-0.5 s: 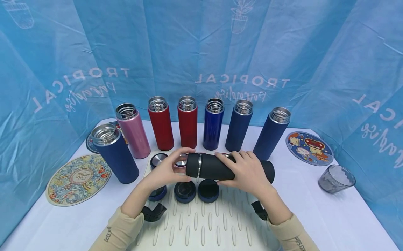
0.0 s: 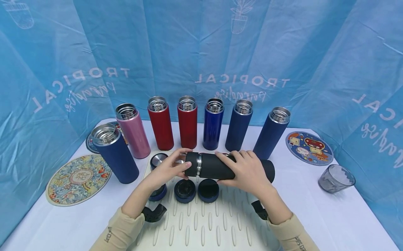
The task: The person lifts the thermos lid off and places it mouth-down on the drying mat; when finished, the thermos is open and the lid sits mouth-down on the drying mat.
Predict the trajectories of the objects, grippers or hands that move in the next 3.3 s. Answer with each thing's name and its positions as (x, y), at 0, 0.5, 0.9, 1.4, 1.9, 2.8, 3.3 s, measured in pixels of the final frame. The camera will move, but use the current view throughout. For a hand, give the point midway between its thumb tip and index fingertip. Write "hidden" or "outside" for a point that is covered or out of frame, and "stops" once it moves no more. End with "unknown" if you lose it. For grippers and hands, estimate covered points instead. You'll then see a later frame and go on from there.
black thermos body: (236, 168) (244, 163) (269, 158) (290, 163) (292, 165) stops
black thermos lid: (191, 165) (188, 163) (187, 163) (188, 165) (203, 168) (245, 193) (247, 196)
left hand: (189, 157) (185, 155) (185, 156) (185, 158) (199, 163) (243, 191) (245, 196)
right hand: (213, 168) (226, 162) (262, 152) (288, 153) (291, 156) stops

